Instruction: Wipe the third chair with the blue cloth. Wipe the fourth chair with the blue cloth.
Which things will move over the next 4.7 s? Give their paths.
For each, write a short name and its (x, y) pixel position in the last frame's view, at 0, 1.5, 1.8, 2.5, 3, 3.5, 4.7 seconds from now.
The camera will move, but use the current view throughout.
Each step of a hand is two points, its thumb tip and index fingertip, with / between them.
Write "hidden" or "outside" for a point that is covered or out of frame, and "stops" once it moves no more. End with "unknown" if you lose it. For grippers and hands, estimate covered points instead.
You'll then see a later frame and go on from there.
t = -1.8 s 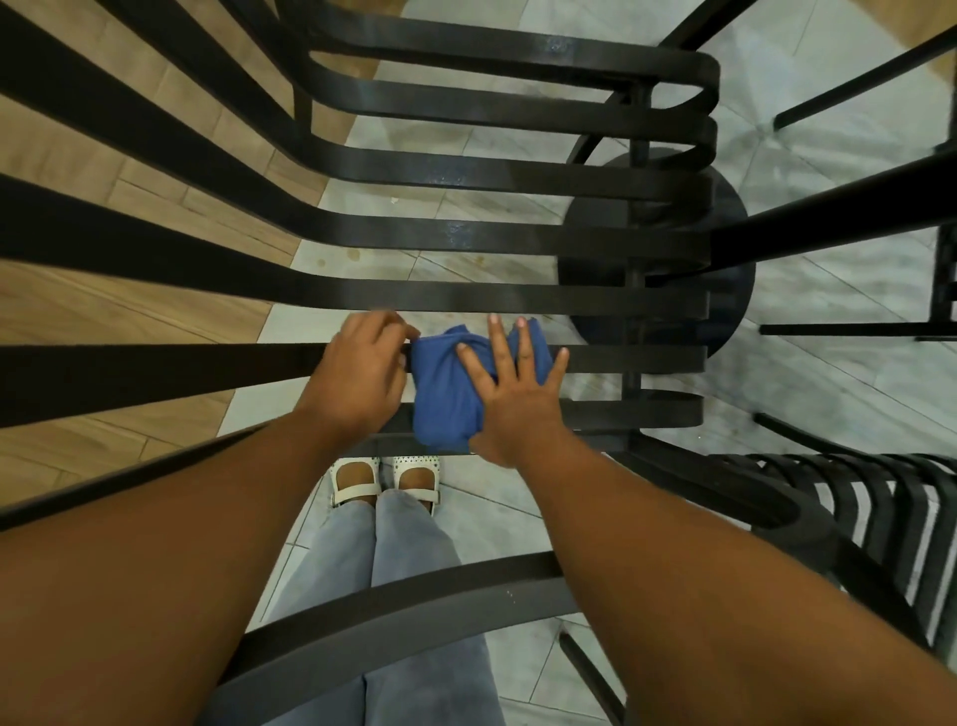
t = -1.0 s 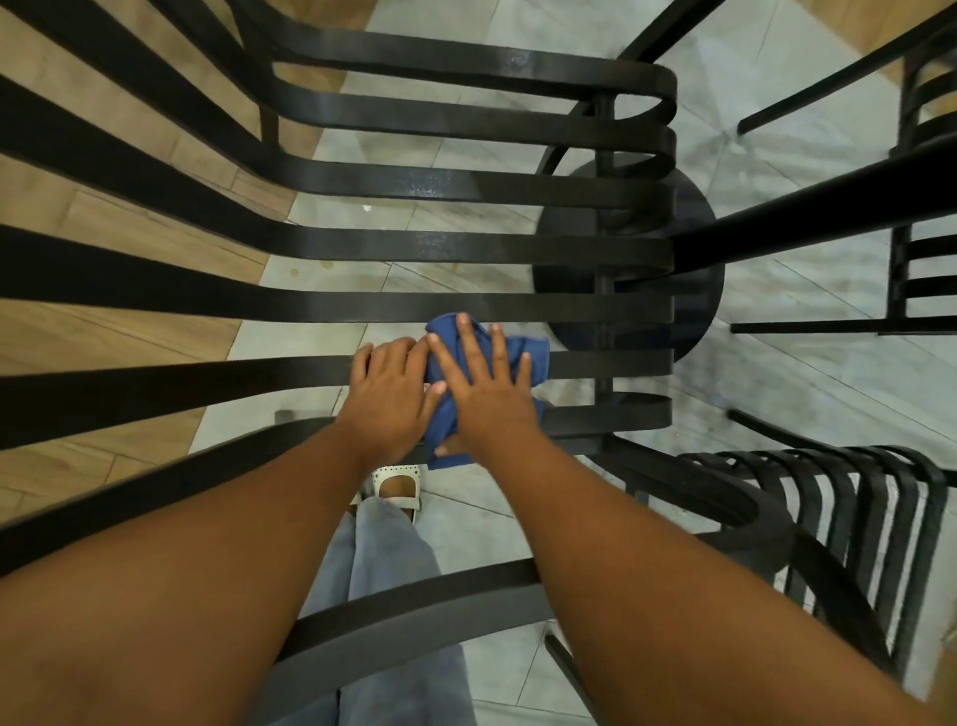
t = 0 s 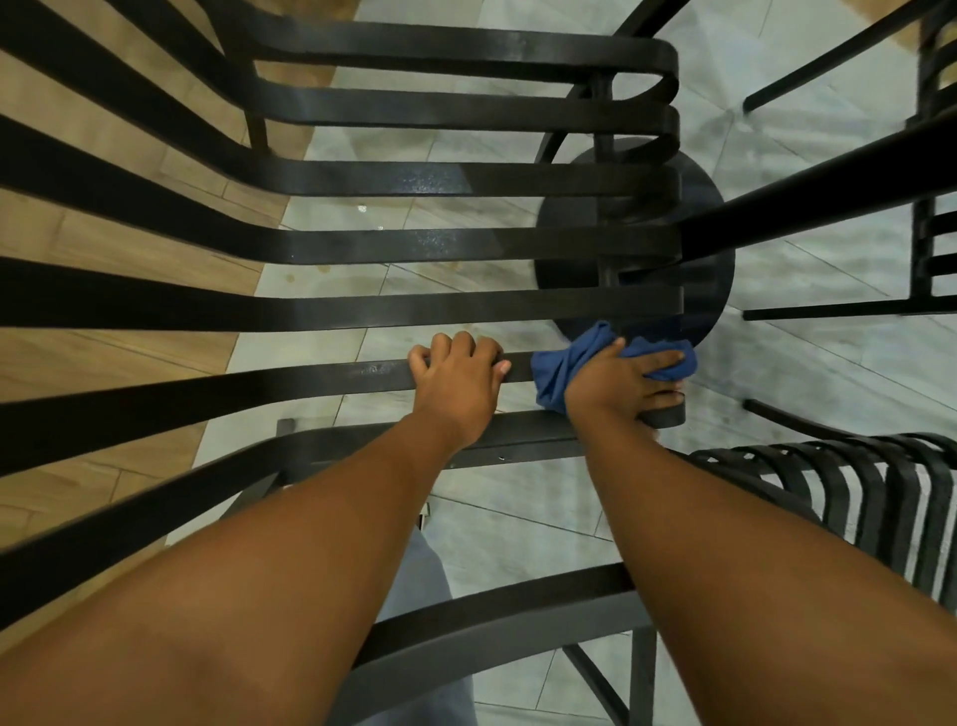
blue cloth: (598, 365) (328, 324) (296, 344) (195, 14) hidden hidden hidden
left hand: (501, 352)/(494, 342) (260, 342)/(230, 269) (170, 320)/(191, 302) outside unknown
right hand: (622, 337)/(681, 354) (312, 325)/(417, 274) (310, 310)/(422, 274) outside unknown

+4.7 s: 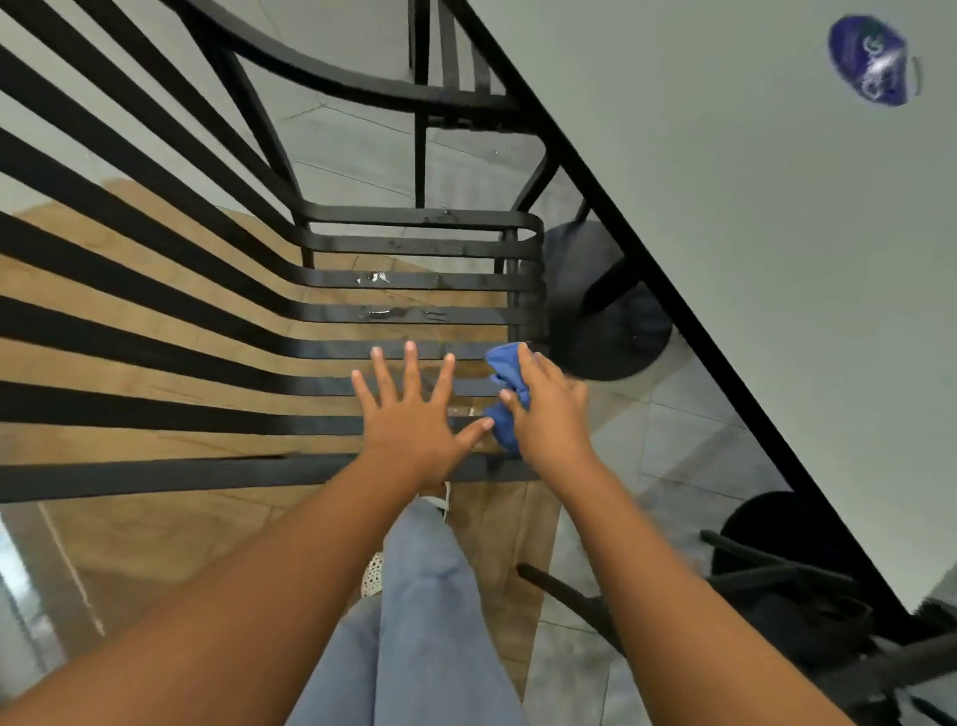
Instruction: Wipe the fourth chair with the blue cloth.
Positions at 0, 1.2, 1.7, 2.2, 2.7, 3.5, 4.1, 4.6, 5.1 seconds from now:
blue cloth: (505, 386) (363, 237) (349, 227) (413, 235) (401, 231) (469, 240) (484, 239) (433, 237) (368, 235)
left hand: (489, 412)/(449, 344) (341, 253)/(339, 231) (319, 223)/(321, 206) (353, 240)/(352, 221) (366, 240)/(364, 239) (394, 240)/(391, 244) (420, 241)/(424, 240) (372, 243)/(379, 226) (325, 226)/(329, 216)
right hand: (506, 389)/(518, 339) (354, 240)/(377, 203) (323, 235)/(348, 201) (411, 231)/(418, 195) (393, 228)/(385, 195) (468, 234)/(474, 200) (480, 232)/(492, 200) (429, 231)/(443, 205) (358, 242)/(353, 224)

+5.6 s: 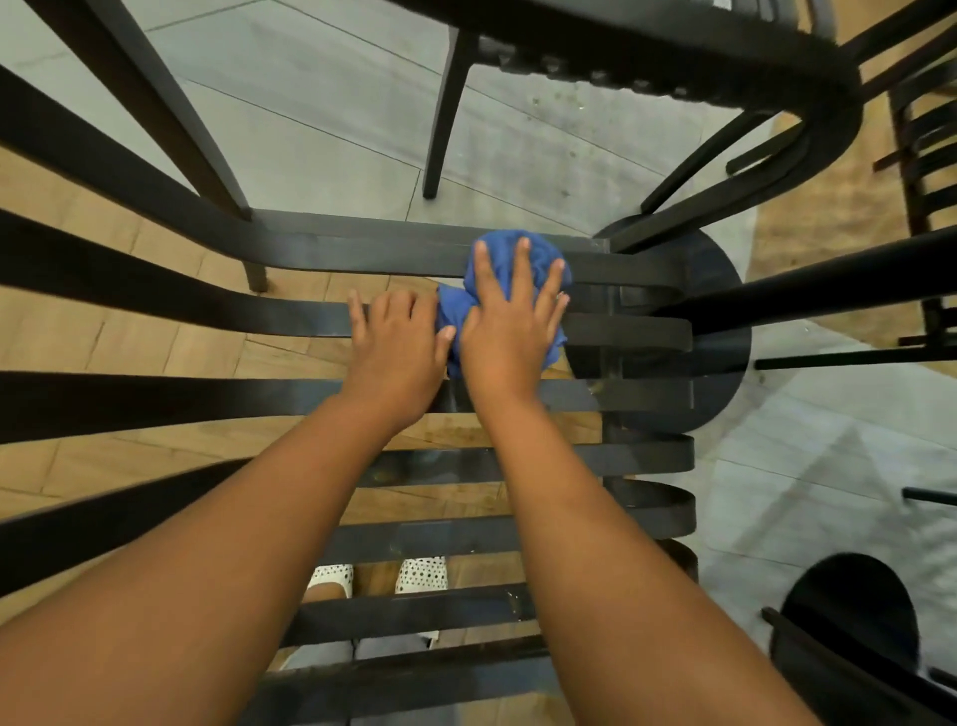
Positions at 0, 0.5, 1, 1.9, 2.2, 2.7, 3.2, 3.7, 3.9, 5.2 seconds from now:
blue cloth: (501, 296) (549, 299) (609, 308) (619, 368) (518, 367) (611, 375) (492, 397) (468, 403) (411, 407) (325, 404)
left hand: (445, 320)/(431, 292) (475, 331)/(445, 300) (478, 330)/(447, 302) (472, 329)/(447, 302) (470, 330)/(444, 300) (469, 327)/(450, 297) (514, 388)/(506, 340) (534, 430)/(513, 386) (484, 414)/(459, 367) (381, 398)/(371, 358)
right hand: (491, 298)/(488, 230) (542, 291)/(556, 229) (616, 297)/(617, 236) (596, 367)/(639, 299) (499, 380)/(499, 299) (589, 379)/(629, 304) (545, 372)/(528, 319) (573, 351)/(581, 290) (569, 347)/(577, 291) (563, 340)/(580, 290)

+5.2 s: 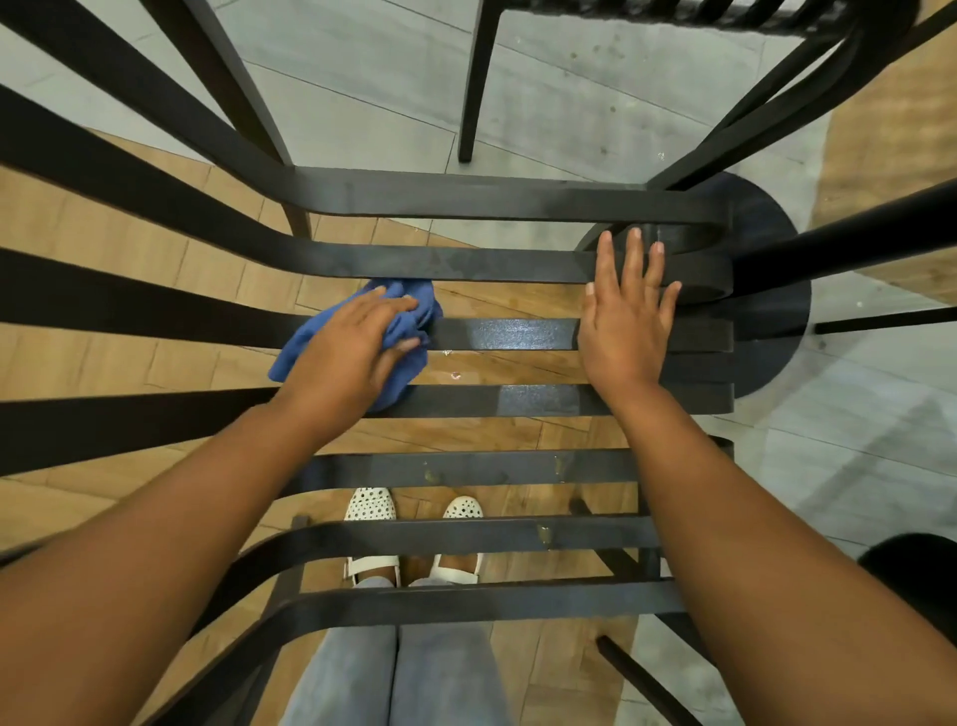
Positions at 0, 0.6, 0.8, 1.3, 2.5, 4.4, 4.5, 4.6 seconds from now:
blue cloth: (362, 341) (488, 398) (478, 404) (406, 410) (519, 403) (561, 479) (583, 499) (551, 467)
left hand: (414, 336)/(404, 300) (557, 435)/(541, 372) (547, 446)/(545, 379) (500, 424)/(464, 385) (621, 417)/(579, 377) (583, 423)/(601, 412) (628, 439)/(637, 439) (592, 373)/(616, 384)
right hand: (594, 283)/(612, 231) (595, 284)/(612, 229) (588, 283)/(609, 231) (597, 285)/(598, 235) (580, 344)/(602, 325) unknown

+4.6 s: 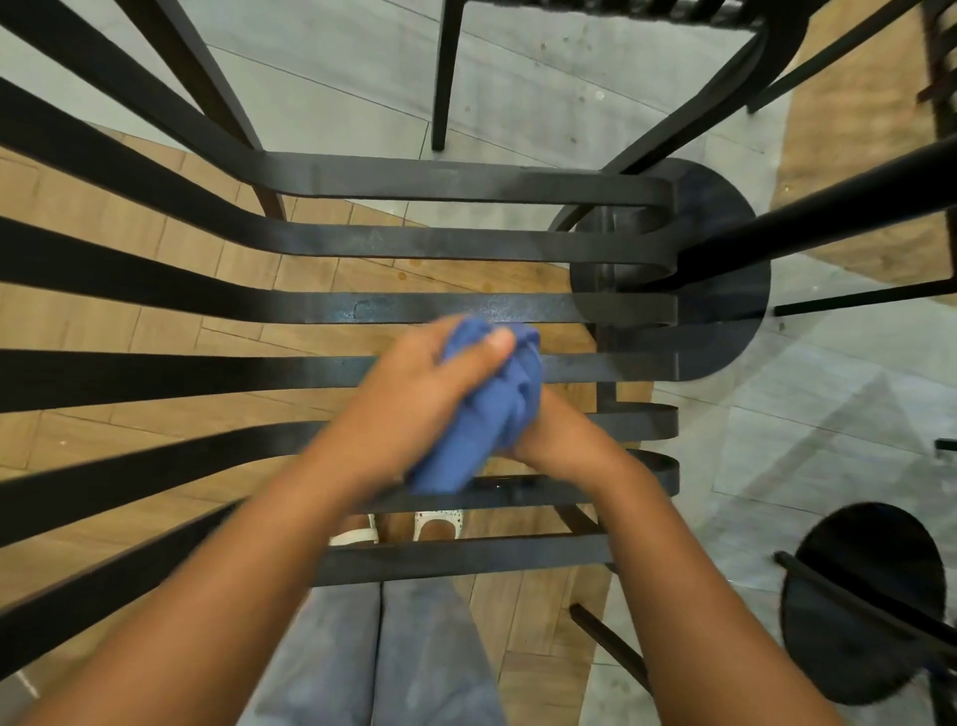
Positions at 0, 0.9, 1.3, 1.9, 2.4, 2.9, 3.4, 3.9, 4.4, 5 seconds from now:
blue cloth: (481, 404) (520, 333) (576, 369) (485, 336) (553, 339) (626, 330) (597, 449) (603, 446) (552, 445) (549, 449)
left hand: (516, 322)/(536, 331) (472, 378)/(445, 229) (518, 302)/(512, 306) (410, 316)/(399, 270) (419, 319)/(400, 288) (413, 315)/(394, 284) (466, 434)/(447, 409) (469, 434)/(438, 415) (471, 435)/(435, 419) (391, 449)/(400, 397)
right hand: (474, 440)/(467, 422) (575, 403)/(612, 298) (621, 319)/(630, 327) (448, 337)/(459, 285) (532, 337)/(544, 279) (638, 326)/(626, 281) (559, 444)/(577, 374) (569, 445)/(583, 380) (523, 451)/(537, 387) (521, 462)/(511, 398)

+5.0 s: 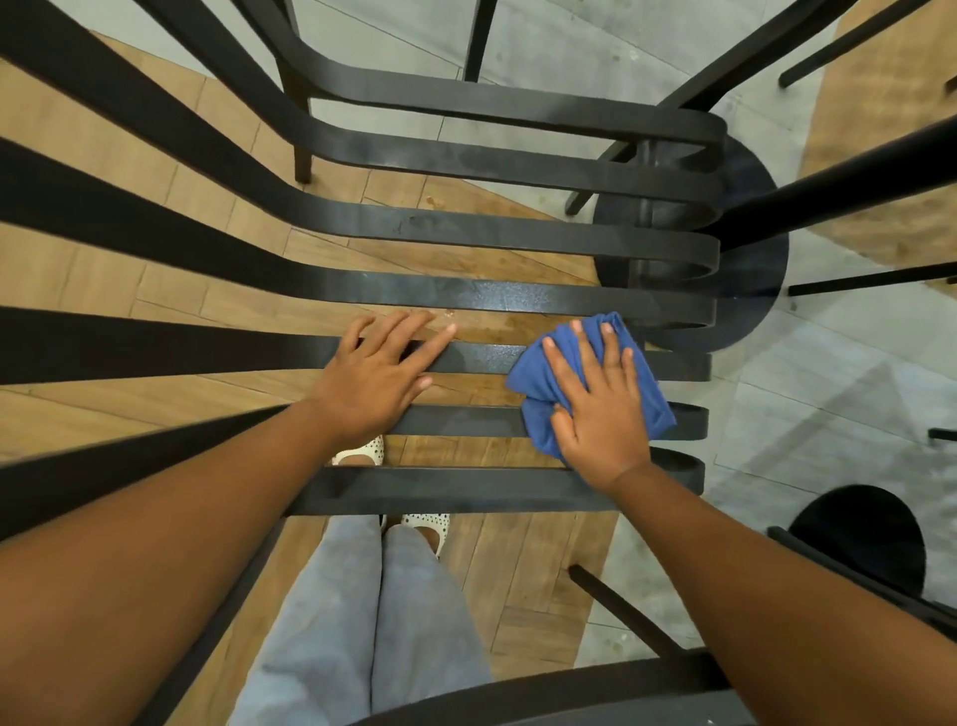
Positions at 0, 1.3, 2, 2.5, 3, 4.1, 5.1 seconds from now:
blue cloth: (588, 383) (529, 401) (389, 459) (540, 452) (582, 448) (555, 426) (378, 372)
left hand: (430, 375)/(440, 325) (410, 341)/(404, 286) (421, 380)/(400, 335) (451, 366)/(413, 341) (551, 375)/(536, 338) (487, 439)/(480, 374) (363, 301)/(405, 232)
right hand: (558, 397)/(552, 331) (494, 446)/(453, 397) (341, 504)/(306, 439) (508, 502)/(485, 427) (531, 497)/(536, 413) (556, 449)/(589, 382) (362, 367)/(462, 358)

